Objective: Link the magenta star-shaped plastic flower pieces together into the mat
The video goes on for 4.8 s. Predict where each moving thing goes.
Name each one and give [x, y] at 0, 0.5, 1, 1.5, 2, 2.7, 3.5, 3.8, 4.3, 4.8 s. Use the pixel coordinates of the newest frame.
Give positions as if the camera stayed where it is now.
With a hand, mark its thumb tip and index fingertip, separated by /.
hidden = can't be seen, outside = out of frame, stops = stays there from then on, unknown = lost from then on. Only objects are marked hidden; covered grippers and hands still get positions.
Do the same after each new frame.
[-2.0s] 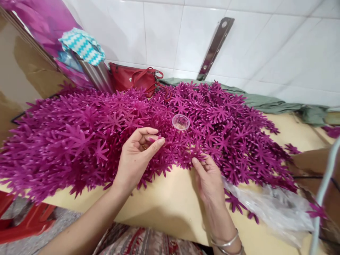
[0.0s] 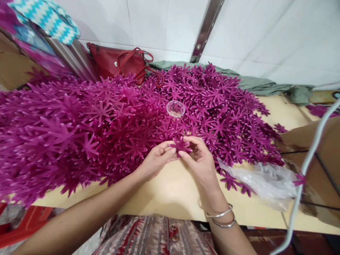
magenta star-shaped flower piece stack: [181, 146] [178, 147] [204, 141] [195, 140] [189, 143] [166, 151] [174, 146] [168, 142] [191, 130] [181, 137]
left hand: [179, 149]/[180, 145] [179, 149]/[174, 156] [170, 142]/[172, 147] [175, 151]/[171, 152] [156, 147]/[152, 132] [158, 157]/[159, 150] [174, 148]/[172, 146] [168, 142]/[161, 151] [159, 140]/[165, 138] [158, 146]/[150, 126]
right hand: [180, 150]/[184, 138] [179, 151]/[184, 141] [206, 140]/[210, 137] [194, 141]/[199, 137] [187, 144]/[189, 140] [173, 145]/[169, 139] [192, 133]/[178, 123] [168, 146]/[170, 131] [193, 129]/[196, 126] [175, 138]/[177, 137]

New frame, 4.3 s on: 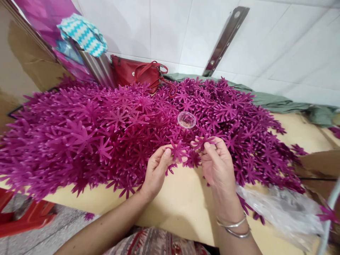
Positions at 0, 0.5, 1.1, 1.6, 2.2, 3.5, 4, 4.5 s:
magenta star-shaped flower piece stack: [203, 143] [192, 149] [181, 153] [178, 157] [193, 186] [197, 171] [189, 155] [192, 157]
left hand: [170, 150]/[175, 148] [169, 157]/[164, 136] [176, 157]/[180, 153] [162, 152]/[164, 147] [188, 188]/[190, 178] [200, 176]/[201, 172] [188, 158]/[188, 151] [189, 159]/[188, 152]
right hand: [205, 142]/[209, 140] [186, 149]/[188, 148] [180, 156]/[181, 162] [180, 162]/[192, 172] [178, 138]/[173, 139] [174, 125]/[182, 129] [196, 136]/[191, 131] [192, 183]/[186, 170]

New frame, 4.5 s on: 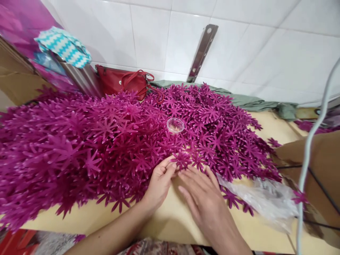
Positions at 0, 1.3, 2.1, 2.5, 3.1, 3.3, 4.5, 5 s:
magenta star-shaped flower piece stack: [182, 160] [196, 156] [182, 165] [180, 164] [176, 164] [180, 168] [184, 166] [166, 160]
left hand: [179, 162]/[178, 156] [174, 165]/[174, 160] [180, 172]/[180, 159] [166, 166]/[168, 163] [171, 164]/[164, 156] [181, 171]/[173, 169] [178, 171]/[181, 166] [152, 162]/[152, 153]
right hand: [183, 186]/[176, 174] [194, 159]/[198, 151] [182, 168]/[183, 162] [181, 168]/[183, 163] [184, 171]/[186, 156] [178, 174]/[183, 159] [182, 170]/[181, 172] [173, 173]/[171, 163]

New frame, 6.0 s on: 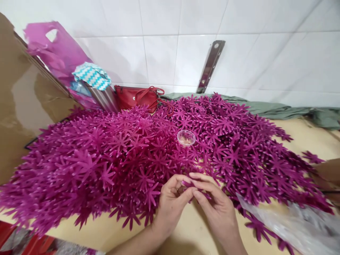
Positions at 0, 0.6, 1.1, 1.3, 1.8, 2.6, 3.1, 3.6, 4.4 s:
magenta star-shaped flower piece stack: [188, 184] [206, 178] [202, 180] [197, 183] [196, 184] [194, 184] [201, 189] [201, 183] [214, 176]
left hand: [196, 187]/[190, 183] [192, 185]/[189, 186] [180, 184]/[180, 173] [196, 192]/[195, 178] [190, 187]/[191, 186] [190, 184]/[190, 183] [197, 190]/[197, 190] [193, 186]/[195, 186] [186, 177]/[189, 182]
right hand: [194, 189]/[191, 184] [209, 179]/[212, 181] [202, 181]/[203, 176] [197, 188]/[199, 182] [195, 188]/[196, 181] [199, 187]/[198, 178] [204, 187]/[206, 186] [194, 188]/[202, 172] [221, 177]/[220, 181]

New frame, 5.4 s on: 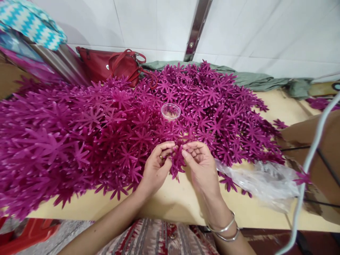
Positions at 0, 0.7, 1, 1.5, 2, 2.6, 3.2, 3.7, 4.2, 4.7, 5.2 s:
magenta star-shaped flower piece stack: [178, 151] [174, 154] [190, 146] [183, 150] [177, 154] [176, 155] [193, 144] [192, 140] [188, 148] [178, 151] [177, 151]
left hand: [174, 158]/[174, 146] [176, 154]/[169, 155] [176, 154]/[171, 153] [168, 154]/[165, 137] [176, 157]/[173, 159] [175, 157]/[173, 157] [154, 145]/[159, 146] [143, 143]/[157, 136] unknown
right hand: [183, 151]/[188, 147] [176, 156]/[177, 151] [194, 148]/[197, 149] [183, 152]/[187, 148] [178, 158]/[181, 146] [178, 157]/[180, 150] [198, 145]/[200, 145] [199, 143]/[192, 140] [188, 150]/[188, 152] [189, 151]/[189, 161] [174, 160]/[171, 143]

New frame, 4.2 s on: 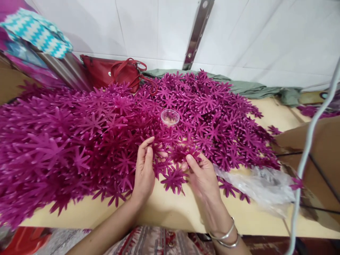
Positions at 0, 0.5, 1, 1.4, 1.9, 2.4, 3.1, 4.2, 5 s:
magenta star-shaped flower piece stack: [187, 154] [177, 156] [176, 157] [175, 157] [175, 162] [195, 148] [182, 155] hidden hidden
right hand: [187, 155]/[187, 157] [188, 156]/[188, 167] [174, 166]/[170, 148] [188, 163]/[185, 146] [182, 162]/[181, 165] [208, 146]/[197, 147] [186, 157]/[189, 165] [170, 170]/[169, 149] [180, 164]/[172, 154]

